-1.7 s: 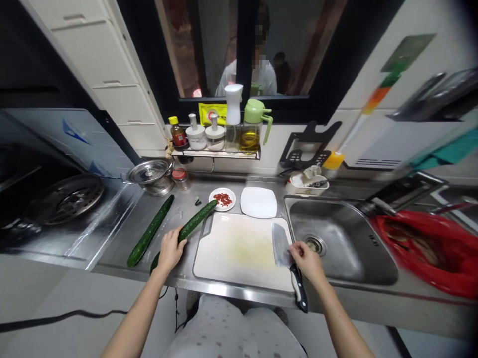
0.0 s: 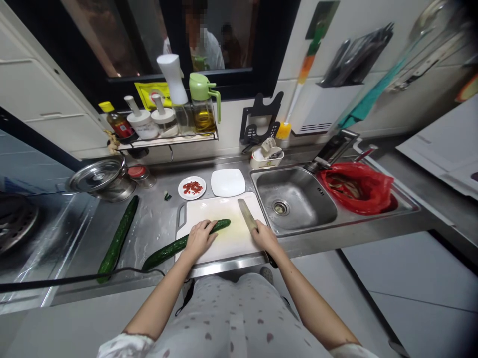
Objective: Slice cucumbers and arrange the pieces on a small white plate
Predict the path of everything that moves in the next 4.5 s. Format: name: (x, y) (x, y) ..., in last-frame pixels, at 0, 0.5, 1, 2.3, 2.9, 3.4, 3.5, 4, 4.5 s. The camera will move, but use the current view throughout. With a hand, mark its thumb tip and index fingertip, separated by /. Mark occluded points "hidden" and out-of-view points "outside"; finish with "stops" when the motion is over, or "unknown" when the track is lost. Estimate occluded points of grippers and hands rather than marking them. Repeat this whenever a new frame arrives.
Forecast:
black-handled kitchen knife: (252, 225) (240, 223) (230, 225) (231, 227) (228, 223) (239, 235) (241, 233) (258, 232) (253, 232)
cucumber end piece: hidden hidden hidden hidden (235, 220) (235, 220) (235, 220) (235, 220) (217, 212)
left hand: (216, 233)/(217, 222) (223, 227)/(225, 220) (223, 227)/(226, 221) (224, 227)/(226, 221) (224, 227)/(226, 221) (224, 227)/(225, 220) (224, 227)/(225, 219) (237, 223)/(236, 219) (219, 216)/(218, 207)
right hand: (254, 229)/(254, 228) (245, 231)/(243, 227) (236, 239)/(234, 233) (237, 241)/(234, 236) (233, 233)/(231, 229) (246, 244)/(243, 241) (248, 244)/(245, 241) (261, 239)/(260, 236) (257, 236)/(254, 234)

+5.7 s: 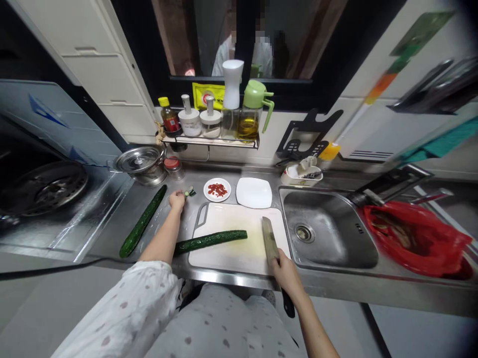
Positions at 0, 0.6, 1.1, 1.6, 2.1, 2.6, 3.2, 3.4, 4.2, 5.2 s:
black-handled kitchen knife: (273, 254) (259, 247) (255, 243) (251, 241) (250, 242) (252, 253) (249, 245) (250, 247) (247, 240) (247, 235)
right hand: (275, 257)/(271, 252) (264, 256)/(262, 252) (259, 254)/(257, 248) (255, 253)/(253, 247) (255, 255)/(252, 249) (257, 269)/(254, 263) (253, 259)/(250, 253) (254, 261)/(251, 256) (252, 254)/(249, 248) (248, 246)/(247, 241)

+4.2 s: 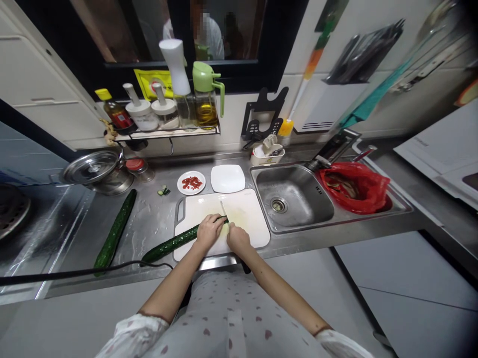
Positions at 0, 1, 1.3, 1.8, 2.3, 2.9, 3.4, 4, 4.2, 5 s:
black-handled kitchen knife: (228, 222) (226, 218) (231, 228) (229, 224) (230, 224) (235, 219) (235, 222) (237, 223) (240, 222) (243, 223)
thin cucumber slice: hidden hidden hidden hidden hidden (224, 213) (219, 217) (192, 203) (191, 202) hidden
left hand: (222, 223)/(227, 218) (222, 222)/(227, 218) (222, 222)/(226, 218) (222, 223)/(227, 218) (222, 222)/(226, 218) (209, 213)/(208, 207) (221, 219)/(221, 215) (192, 201)/(190, 202) (191, 202)/(188, 202) (198, 198)/(198, 199)
right hand: (233, 233)/(231, 229) (229, 227)/(228, 223) (235, 238)/(233, 234) (234, 235)/(232, 231) (235, 232)/(233, 228) (243, 223)/(236, 214) (238, 224)/(231, 215) (245, 227)/(239, 216) (247, 227)/(241, 217) (250, 229)/(244, 218)

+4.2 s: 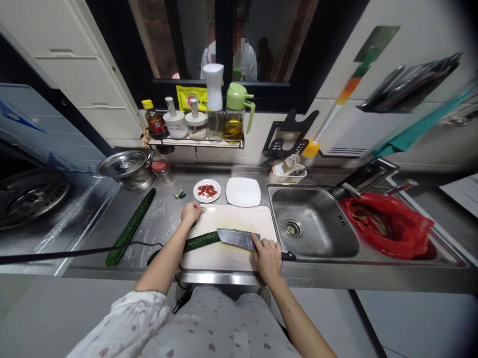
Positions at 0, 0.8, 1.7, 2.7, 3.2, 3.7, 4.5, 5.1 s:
black-handled kitchen knife: (250, 241) (253, 242) (247, 243) (245, 237) (242, 236) (240, 237) (241, 244) (237, 234)
left hand: (203, 210)/(200, 210) (211, 208)/(211, 208) (189, 207)/(185, 210) (231, 236)/(235, 233) stops
right hand: (257, 248)/(252, 235) (260, 250)/(255, 237) (256, 252)/(249, 237) (248, 244)/(247, 240) (245, 245)/(243, 241) (244, 249)/(242, 246) (245, 257)/(242, 254) (240, 245)/(238, 241)

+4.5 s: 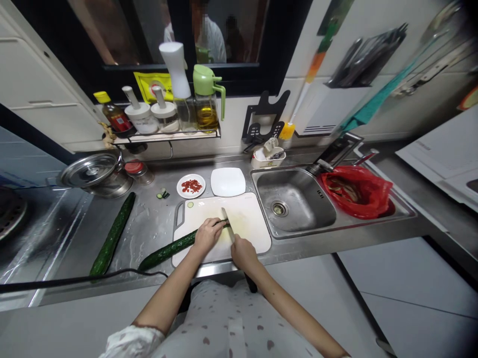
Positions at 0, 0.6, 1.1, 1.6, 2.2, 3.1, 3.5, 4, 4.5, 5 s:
black-handled kitchen knife: (232, 233) (227, 223) (226, 223) (231, 236) (225, 220) (232, 241) (229, 233) (235, 224) (244, 227) (245, 227)
thin cucumber slice: hidden hidden hidden (229, 222) (229, 222) (229, 222) (229, 222) (229, 222) (229, 224) (210, 214)
left hand: (222, 227)/(227, 223) (222, 227)/(227, 222) (222, 228)/(227, 223) (222, 227)/(227, 223) (221, 227)/(226, 222) (222, 227)/(226, 223) (222, 227)/(226, 223) (222, 227)/(226, 223) (230, 226)/(230, 219) (230, 219)/(231, 219)
right hand: (237, 244)/(234, 241) (231, 233)/(229, 229) (231, 234)/(229, 228) (236, 247)/(233, 245) (227, 228)/(227, 225) (238, 253)/(235, 250) (234, 244)/(232, 241) (237, 232)/(236, 228) (247, 235)/(245, 232) (247, 235)/(246, 233)

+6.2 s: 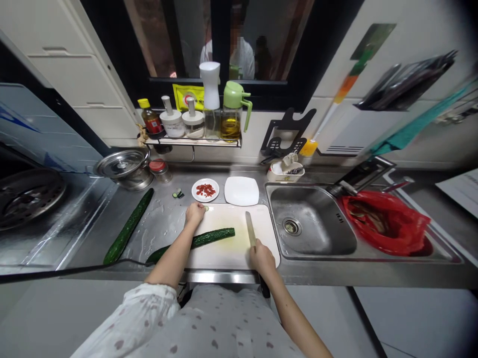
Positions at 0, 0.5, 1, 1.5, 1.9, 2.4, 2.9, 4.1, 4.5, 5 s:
black-handled kitchen knife: (252, 240) (252, 241) (251, 239) (245, 241) (240, 240) (239, 239) (239, 247) (235, 231) (236, 239) (235, 234)
left hand: (205, 208)/(203, 208) (224, 225)/(224, 224) (228, 234)/(231, 230) (227, 235)/(232, 230) stops
right hand: (255, 247)/(253, 247) (254, 248)/(253, 246) (254, 248)/(253, 247) (248, 249)/(247, 249) (242, 250)/(241, 248) (241, 250)/(240, 249) (243, 259)/(241, 256) (238, 242)/(236, 239) (239, 250)/(238, 248) (238, 246)/(237, 242)

